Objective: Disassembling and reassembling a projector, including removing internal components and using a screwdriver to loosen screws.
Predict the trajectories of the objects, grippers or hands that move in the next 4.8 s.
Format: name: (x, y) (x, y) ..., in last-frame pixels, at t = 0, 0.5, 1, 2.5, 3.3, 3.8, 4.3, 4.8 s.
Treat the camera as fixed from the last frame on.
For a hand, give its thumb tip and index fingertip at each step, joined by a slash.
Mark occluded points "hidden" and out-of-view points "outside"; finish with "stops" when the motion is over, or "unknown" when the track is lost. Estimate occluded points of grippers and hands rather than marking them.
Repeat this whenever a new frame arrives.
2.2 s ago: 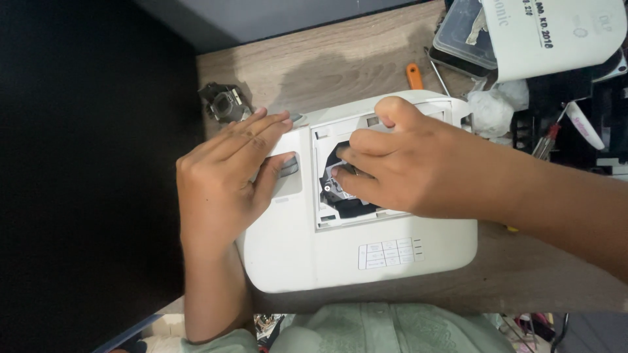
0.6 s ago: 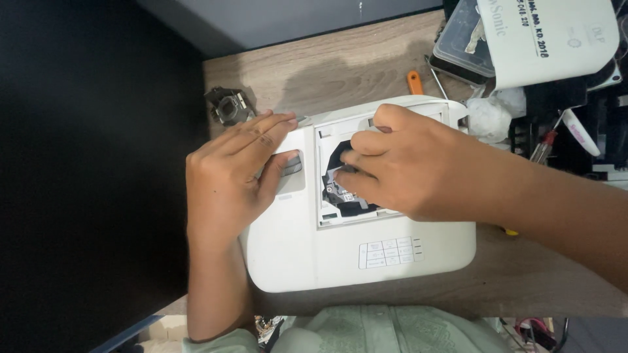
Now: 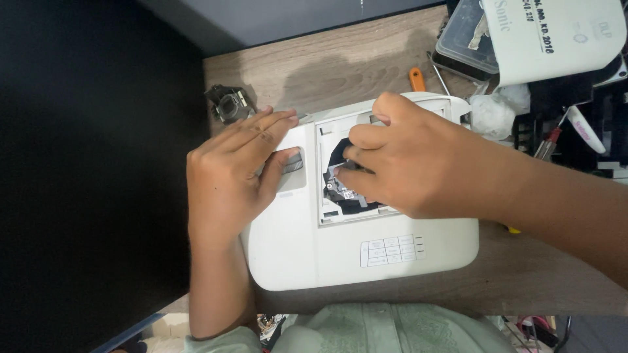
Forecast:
white ViewSonic projector: (359, 195) (362, 194) (363, 193) (355, 178) (350, 184) (345, 181) stops
yellow and black screwdriver: (513, 230) (513, 230) (513, 230) (513, 230) (513, 230) (513, 230) outside (556, 103)
left hand: (294, 142)/(294, 123) (293, 142)/(295, 123) (295, 142)/(295, 123) (297, 121)/(296, 100) (321, 164)/(351, 156) (318, 153)/(343, 162) (311, 144)/(347, 158) (312, 133)/(341, 160)
right hand: (354, 158)/(377, 172) (360, 154)/(383, 174) (359, 158)/(378, 170) (365, 174)/(352, 147) (365, 164)/(368, 109) (504, 231)/(522, 202) outside outside

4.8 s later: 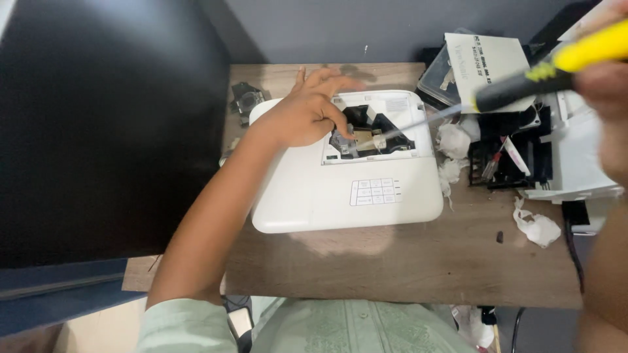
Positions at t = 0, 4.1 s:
yellow and black screwdriver: (500, 96) (365, 39)
right hand: (608, 71)/(594, 78) (414, 8)/(453, 51)

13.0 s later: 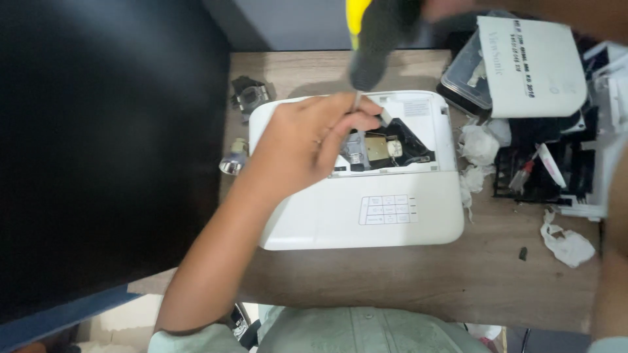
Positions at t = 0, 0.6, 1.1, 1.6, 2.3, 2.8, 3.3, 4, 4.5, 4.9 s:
white ViewSonic projector: (357, 173) (357, 173) (357, 173) (357, 173) (357, 173) (357, 171) (357, 166) (374, 138) (370, 145) (376, 144)
yellow and black screwdriver: (367, 67) (411, 57) (396, 51) (368, 50) (238, 135) (231, 131) (215, 123) (232, 87) (232, 94) (246, 121)
left hand: (358, 118)/(370, 112) (355, 137)/(377, 98) (359, 134)/(361, 122) (354, 127)/(363, 126) (285, 240)/(249, 216) (303, 254)/(253, 208) (292, 232)/(250, 200) (311, 207)/(261, 171) (298, 182)/(260, 170) (250, 182)/(251, 189)

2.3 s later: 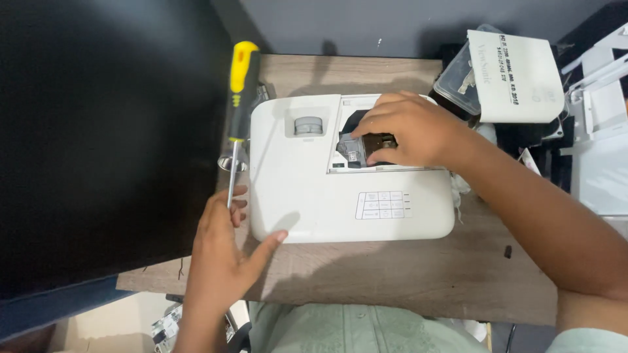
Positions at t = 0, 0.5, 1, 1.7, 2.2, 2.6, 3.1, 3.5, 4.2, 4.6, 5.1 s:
white ViewSonic projector: (351, 169) (351, 168) (350, 165) (368, 137) (363, 145) (369, 145) stops
yellow and black screwdriver: (238, 127) (230, 126) (213, 117) (233, 82) (233, 88) (246, 116) (264, 137) (264, 139) (264, 223) stops
white projector lamp cover with writing: (516, 76) (516, 76) (516, 76) (516, 76) (516, 76) (516, 79) (555, 47) (444, 98) (412, 106) stops
left hand: (281, 232)/(246, 209) (297, 248)/(249, 203) (287, 227)/(246, 196) (306, 202)/(258, 166) (295, 177)/(258, 165) (247, 177)/(247, 185) (264, 196)/(258, 201) (264, 200)/(253, 198) (362, 149)/(362, 115) (380, 142)/(375, 81) (380, 139)/(384, 78)
right hand: (369, 163)/(353, 137) (375, 161)/(357, 131) (446, 181)/(444, 154) (453, 156)/(460, 123) (469, 142)/(465, 128) (530, 104)/(505, 106) (546, 108)/(541, 98) (506, 121)/(486, 118) (464, 120)/(474, 126) (450, 112)/(467, 117) (449, 102)/(460, 69)

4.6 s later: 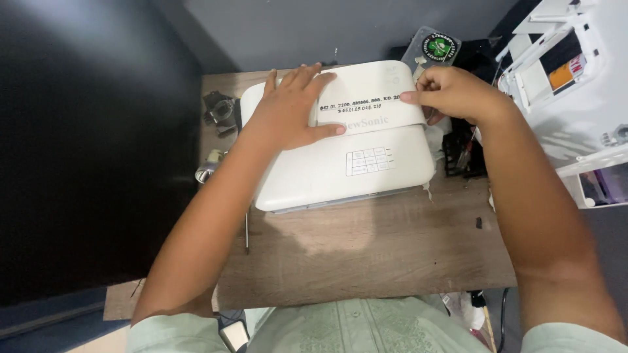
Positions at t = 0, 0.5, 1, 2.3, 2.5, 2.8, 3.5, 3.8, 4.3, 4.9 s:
white projector lamp cover with writing: (368, 98) (368, 100) (367, 100) (362, 102) (359, 101) (370, 111) stops
left hand: (345, 130)/(333, 78) (344, 127)/(339, 74) (331, 102)/(333, 77) (311, 114)/(288, 73) (292, 116)/(278, 83) (276, 109)/(279, 82) (305, 133)/(292, 99) (291, 131)/(256, 94) (273, 138)/(261, 134) (232, 154)/(235, 150)
right hand: (402, 97)/(418, 101) (400, 90)/(406, 60) (394, 77)/(388, 61) (370, 83)/(357, 49) (373, 100)/(356, 67) (368, 102)/(344, 80) (322, 230)/(297, 195) (368, 210)/(374, 156) (406, 168)/(433, 138) (410, 169)/(435, 140)

